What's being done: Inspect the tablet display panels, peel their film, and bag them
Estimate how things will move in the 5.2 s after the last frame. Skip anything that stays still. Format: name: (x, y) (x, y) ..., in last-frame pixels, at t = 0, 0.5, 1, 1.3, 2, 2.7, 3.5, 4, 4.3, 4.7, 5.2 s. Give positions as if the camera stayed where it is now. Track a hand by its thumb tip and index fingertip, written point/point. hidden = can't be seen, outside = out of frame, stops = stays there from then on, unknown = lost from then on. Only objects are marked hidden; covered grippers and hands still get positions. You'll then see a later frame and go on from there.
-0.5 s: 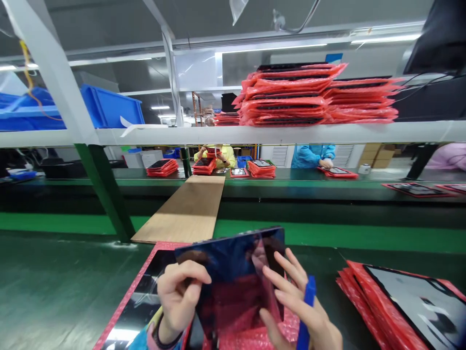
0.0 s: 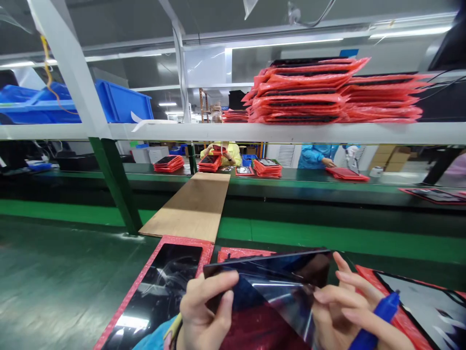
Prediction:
black tablet display panel with clear film: (269, 306) (254, 300) (251, 301) (247, 297) (249, 307) (252, 310) outside outside outside (169, 335) (151, 316)
blue pen: (377, 321) (337, 283) (330, 274) (324, 267) (332, 271) (329, 268) (340, 318) (312, 308) (309, 307) (328, 296) (321, 286)
red bubble wrap bag: (240, 256) (240, 256) (240, 256) (240, 256) (240, 256) (240, 256) (240, 256) (240, 256) outside (169, 333) (151, 320)
left hand: (227, 292)/(229, 279) (250, 315)/(206, 257) (262, 315)/(241, 251) (256, 297)/(231, 236) (226, 243)/(225, 221) (227, 240)/(227, 220) (230, 290)/(226, 274) (239, 310)/(226, 312) (238, 307)/(224, 299) (169, 289)/(174, 263) (152, 284)/(153, 268)
right hand: (314, 292)/(335, 318) (306, 260)/(323, 258) (297, 256)/(310, 251) (294, 251)/(304, 249) (305, 259)/(310, 246) (294, 251)/(302, 239) (301, 290)/(311, 282) (289, 293)/(296, 285) (284, 288)/(292, 282) (304, 277)/(311, 269) (304, 272)/(303, 271)

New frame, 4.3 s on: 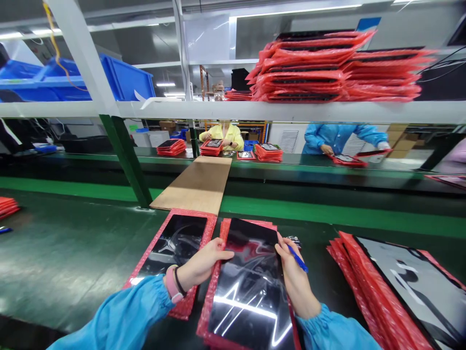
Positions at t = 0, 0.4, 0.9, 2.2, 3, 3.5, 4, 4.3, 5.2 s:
black tablet display panel with clear film: (251, 279) (190, 259) (173, 255) (178, 236) stops
black tablet display panel with clear film: hidden (250, 270) (250, 270) (250, 270) (253, 259) (250, 229) (241, 219) (241, 213) (263, 221)
blue pen: (296, 257) (312, 250) (307, 245) (290, 287) (329, 284) (336, 259) (320, 243) (301, 239) (318, 243)
red bubble wrap bag: (248, 282) (187, 264) (172, 259) (172, 239) stops
left hand: (238, 253)/(227, 250) (183, 242)/(185, 227) (168, 240)/(167, 231) (227, 251)/(228, 244) (245, 249)/(242, 230) (235, 212)/(228, 195) (226, 204)/(219, 189) (227, 210)/(226, 206) (253, 258)/(268, 256)
right hand: (277, 244)/(283, 241) (294, 236)/(300, 231) (294, 234)/(294, 235) (265, 277)/(278, 290) (291, 255)/(291, 262) (293, 236)/(285, 224) (277, 221)/(271, 227) (270, 215)/(274, 213) (299, 232)/(271, 226)

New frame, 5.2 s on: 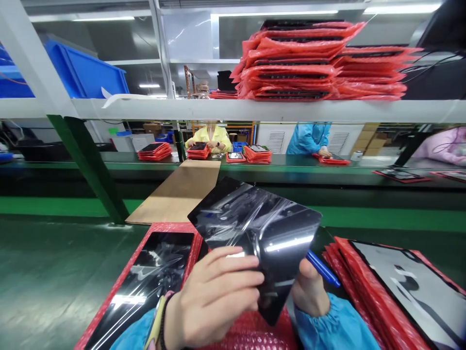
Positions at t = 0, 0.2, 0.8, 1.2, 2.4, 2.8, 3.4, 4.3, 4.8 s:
black tablet display panel with clear film: (255, 238) (264, 239) (222, 215) (215, 215) (211, 250) (221, 254) (226, 269) (230, 266) (254, 276)
blue pen: (323, 269) (339, 274) (310, 278) (303, 303) (360, 327) (324, 295) (310, 314) (320, 303) (350, 296)
left hand: (245, 297)/(265, 297) (210, 233)/(212, 236) (163, 220)/(167, 220) (152, 221)/(157, 219) unknown
right hand: (299, 257)/(265, 244) (317, 258)/(279, 241) (276, 252)/(274, 214) (258, 276)/(260, 229) (286, 282)/(285, 320) (268, 263)/(258, 269) (250, 289)/(244, 262) (274, 283)/(295, 289) (303, 262)/(326, 278)

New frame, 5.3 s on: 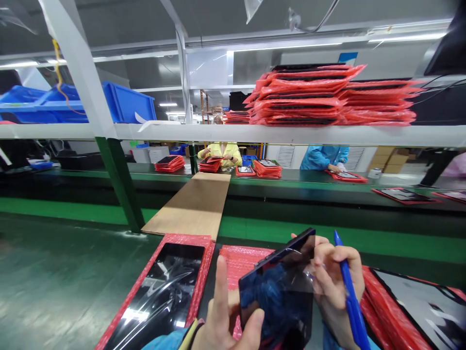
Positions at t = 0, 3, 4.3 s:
black tablet display panel with clear film: (280, 297) (279, 301) (257, 339)
blue pen: (351, 295) (352, 275) (320, 281)
left hand: (244, 311)/(195, 262) (254, 305)/(246, 231) (240, 304)/(228, 268)
right hand: (314, 261)/(336, 262) (304, 248)/(316, 244) (297, 265)/(298, 263)

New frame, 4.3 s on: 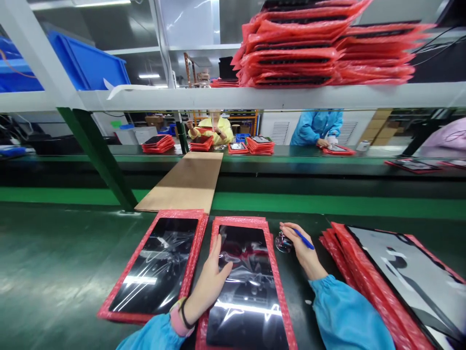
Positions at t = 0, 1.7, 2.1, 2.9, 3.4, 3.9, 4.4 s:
black tablet display panel with clear film: (245, 284) (224, 281) (229, 279) (232, 283) (155, 266) (152, 257) (152, 257)
blue pen: (301, 238) (262, 265) (278, 272) (287, 275) (295, 271) (290, 270) (280, 277)
red bubble wrap bag: (245, 286) (227, 271) (230, 274) (232, 281) (157, 271) (154, 268) (154, 268)
right hand: (283, 227)/(284, 226) (246, 268)/(243, 263) (257, 262)/(252, 256) (263, 264)/(259, 256) (272, 255)/(264, 256) (268, 252)/(264, 258) (255, 270)/(269, 285)

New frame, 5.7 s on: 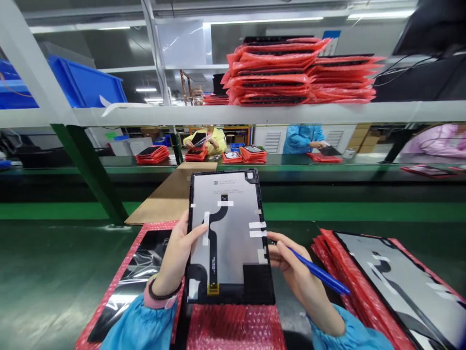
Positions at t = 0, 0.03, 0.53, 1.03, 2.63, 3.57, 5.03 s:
black tablet display panel with clear film: (228, 236) (229, 235) (222, 227) (217, 226) (229, 219) (200, 234) (209, 244)
blue pen: (315, 269) (316, 269) (299, 254) (297, 240) (298, 256) (297, 273) (260, 269)
left hand: (208, 222)/(204, 205) (209, 220)/(205, 204) (203, 220)/(196, 200) (203, 217)/(202, 204) (178, 207)/(179, 207) (154, 201)/(152, 203) (167, 226)/(173, 229)
right hand: (277, 240)/(264, 235) (277, 240)/(263, 235) (256, 229)/(258, 238) (255, 227)/(250, 232) (276, 236)/(259, 219) (250, 255)/(242, 249) (232, 272)/(260, 222)

